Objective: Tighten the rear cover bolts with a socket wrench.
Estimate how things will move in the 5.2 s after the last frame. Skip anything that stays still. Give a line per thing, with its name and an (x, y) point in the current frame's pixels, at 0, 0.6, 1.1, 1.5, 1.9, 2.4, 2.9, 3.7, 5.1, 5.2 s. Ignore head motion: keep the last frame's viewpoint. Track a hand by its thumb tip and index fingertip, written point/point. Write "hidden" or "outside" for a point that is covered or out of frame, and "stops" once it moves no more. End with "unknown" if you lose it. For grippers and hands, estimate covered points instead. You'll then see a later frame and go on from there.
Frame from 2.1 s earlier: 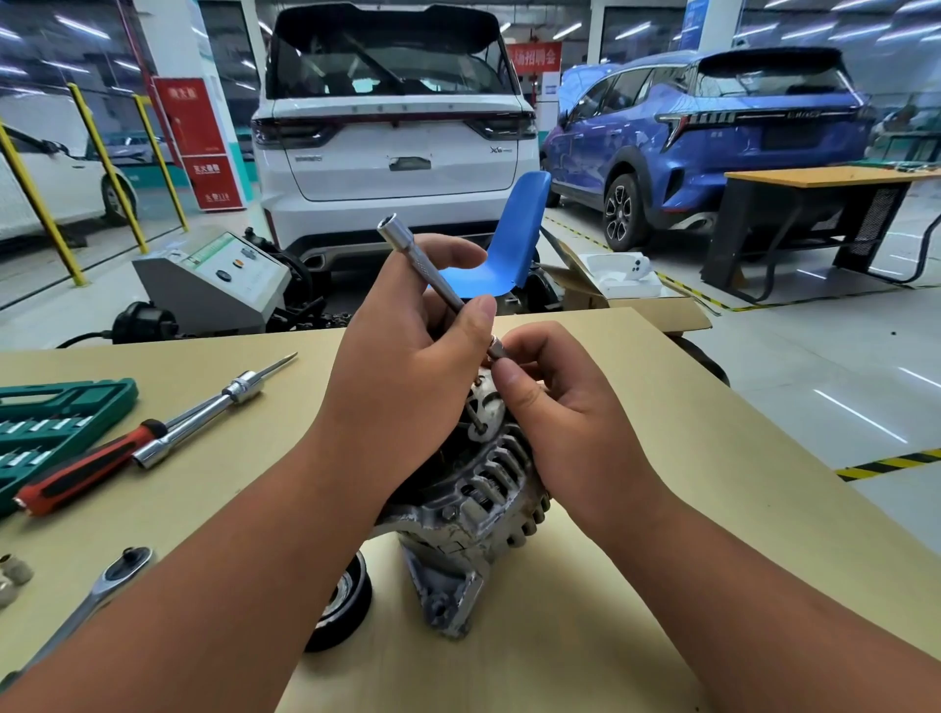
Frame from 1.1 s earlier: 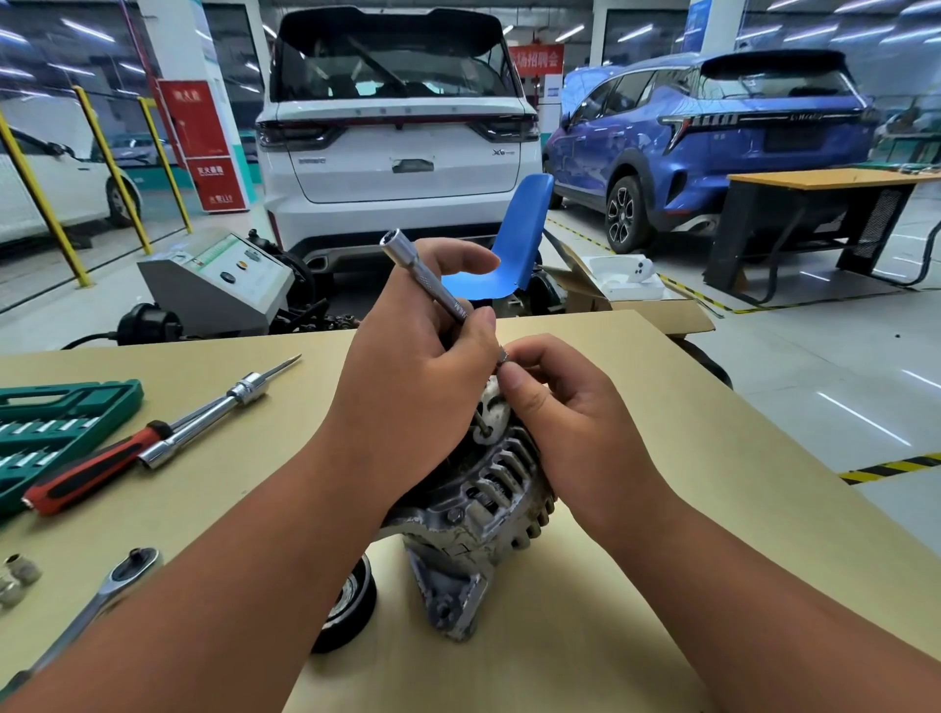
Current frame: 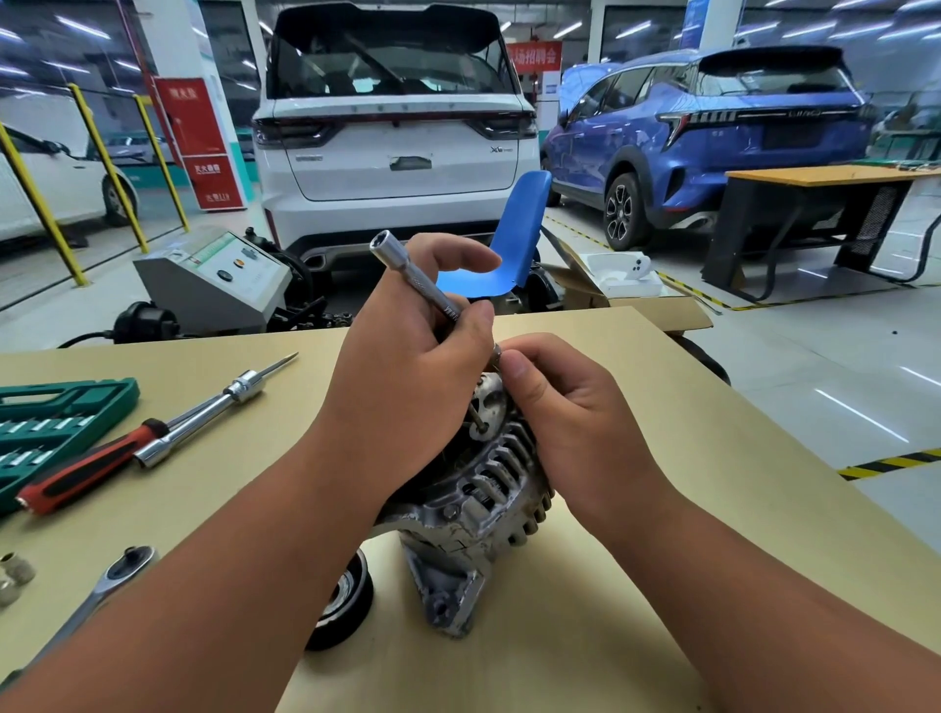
steel extension bar with socket: (438, 298) (436, 302) (444, 283) (442, 286) (455, 283) (447, 286) (442, 286) (446, 286) (28, 602) (37, 638)
silver alternator: (465, 503) (465, 503) (465, 503) (465, 503) (465, 503) (465, 503) (465, 503) (465, 503) (465, 468) (467, 467)
left hand: (480, 305)/(496, 266) (477, 307)/(493, 266) (490, 294)/(486, 260) (473, 296)/(486, 269) (494, 287)/(487, 307) (479, 282)/(480, 312) (474, 290)/(492, 280) (474, 286)/(492, 285) (70, 601)/(18, 635) (80, 638)/outside
right hand: (507, 351)/(486, 362) (484, 369)/(484, 366) (509, 349)/(483, 358) (503, 353)/(486, 359) (489, 362)/(495, 369) (496, 361)/(490, 369) (505, 352)/(484, 361) (509, 351)/(486, 362) (523, 353)/(487, 359) (523, 351)/(487, 357)

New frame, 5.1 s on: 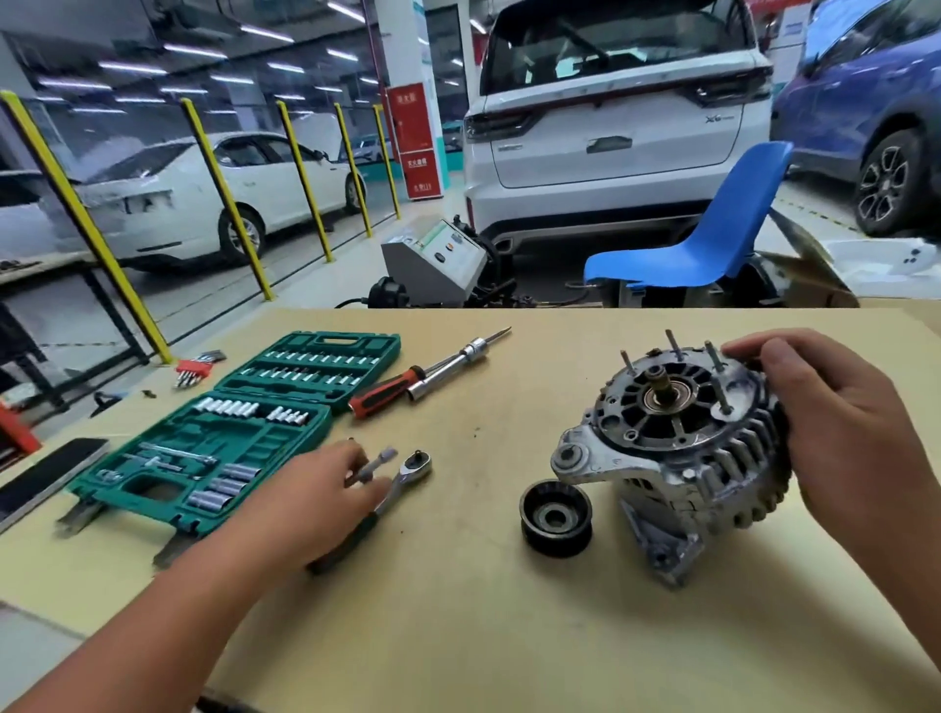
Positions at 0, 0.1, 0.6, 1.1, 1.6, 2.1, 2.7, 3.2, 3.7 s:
steel extension bar with socket: (368, 469) (371, 493) (665, 355) (849, 254) (818, 248) (802, 256) (759, 193) (738, 299) (764, 283)
ratchet wrench with green handle: (379, 507) (384, 494) (676, 330) outside outside (916, 338) (885, 127) (748, 164) (753, 163)
silver alternator: (684, 448) (686, 447) (689, 475) stops
left hand: (388, 476)/(362, 487) (392, 500)/(352, 508) (662, 397)/(634, 423) (851, 250)/(778, 315) (792, 249)/(763, 312) (786, 254)/(734, 306) (759, 220)/(785, 237) (762, 229)/(788, 216) (764, 226)/(783, 193)
right hand: (778, 347)/(730, 349) (780, 344)/(731, 347) (830, 257)/(708, 290) outside/(917, 267) (924, 192)/(885, 302) (864, 201)/(835, 318) outside (756, 100)/(729, 84) (775, 109)/(746, 98)

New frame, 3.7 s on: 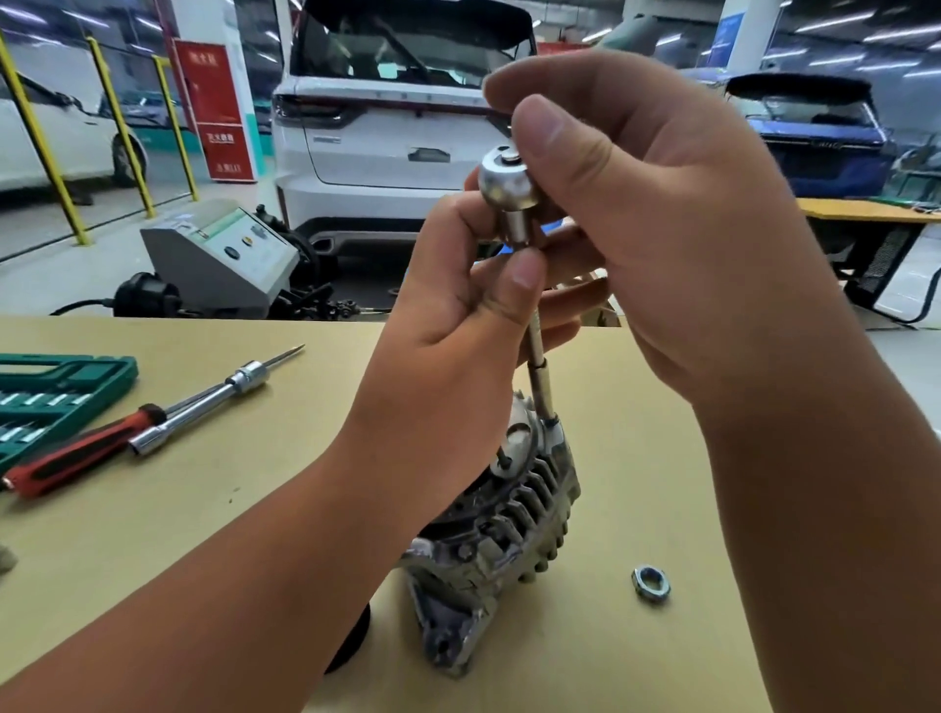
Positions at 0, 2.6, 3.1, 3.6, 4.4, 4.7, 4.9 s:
steel extension bar with socket: (532, 323) hidden hidden (506, 300) (508, 318) (503, 325) (490, 326)
ratchet wrench with green handle: (515, 179) hidden hidden (595, 132) (630, 124) (620, 123) (585, 112)
silver alternator: (493, 522) hidden hidden (478, 489) stops

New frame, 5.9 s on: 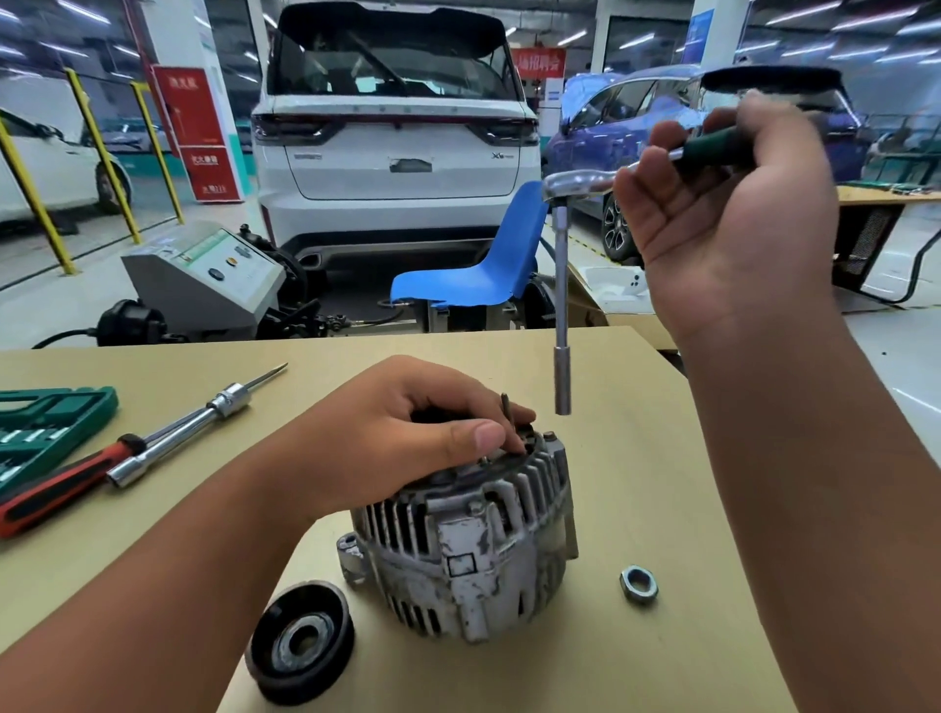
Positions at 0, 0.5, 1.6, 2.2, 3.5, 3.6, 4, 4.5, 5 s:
steel extension bar with socket: (562, 309) (545, 330) (544, 333) (540, 335) (539, 340) (549, 337) (548, 337) (542, 343) (545, 349)
ratchet wrench with green handle: (669, 159) (644, 185) (643, 174) (634, 184) (632, 174) (638, 195) (630, 192) (628, 175) (637, 167)
right hand: (726, 115)/(705, 130) (692, 143)/(676, 158) (687, 130)/(674, 154) (649, 148)/(650, 165) (620, 129)/(636, 111) (655, 147)/(663, 140) (638, 154)/(657, 151) (614, 141)/(634, 115) (605, 135)/(634, 105)

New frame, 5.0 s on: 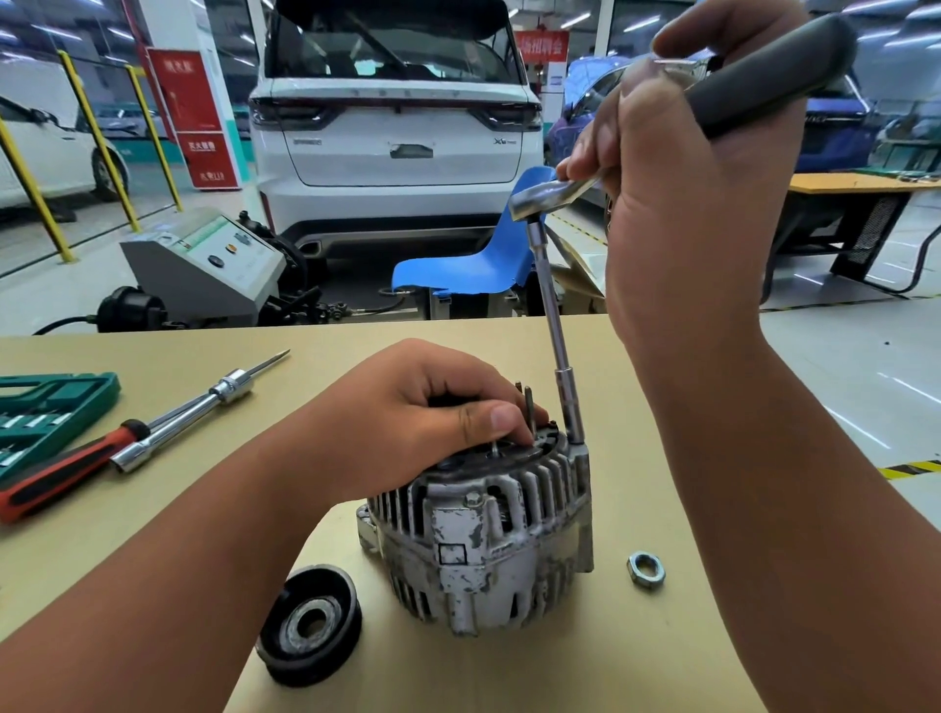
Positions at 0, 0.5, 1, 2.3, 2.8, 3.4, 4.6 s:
steel extension bar with socket: (556, 331) (629, 355) (629, 355) (614, 378) (608, 379) (597, 375) (628, 374)
ratchet wrench with green handle: (654, 140) (749, 173) (729, 277) (628, 426) (628, 426) (666, 309) (708, 322)
silver alternator: (475, 522) (482, 517) (487, 526) (469, 558) stops
left hand: (517, 404)/(531, 426) (517, 342)/(526, 332) (546, 408)/(533, 374) (597, 298)/(591, 323) (600, 315)/(590, 338) (587, 307)/(582, 340) (610, 329)/(611, 360)
right hand: (621, 107)/(654, 73) (761, 137)/(802, 129) (674, 258)/(659, 253) (562, 397)/(562, 389) (570, 379)/(564, 401) (706, 304)/(676, 288) (637, 227)/(652, 319)

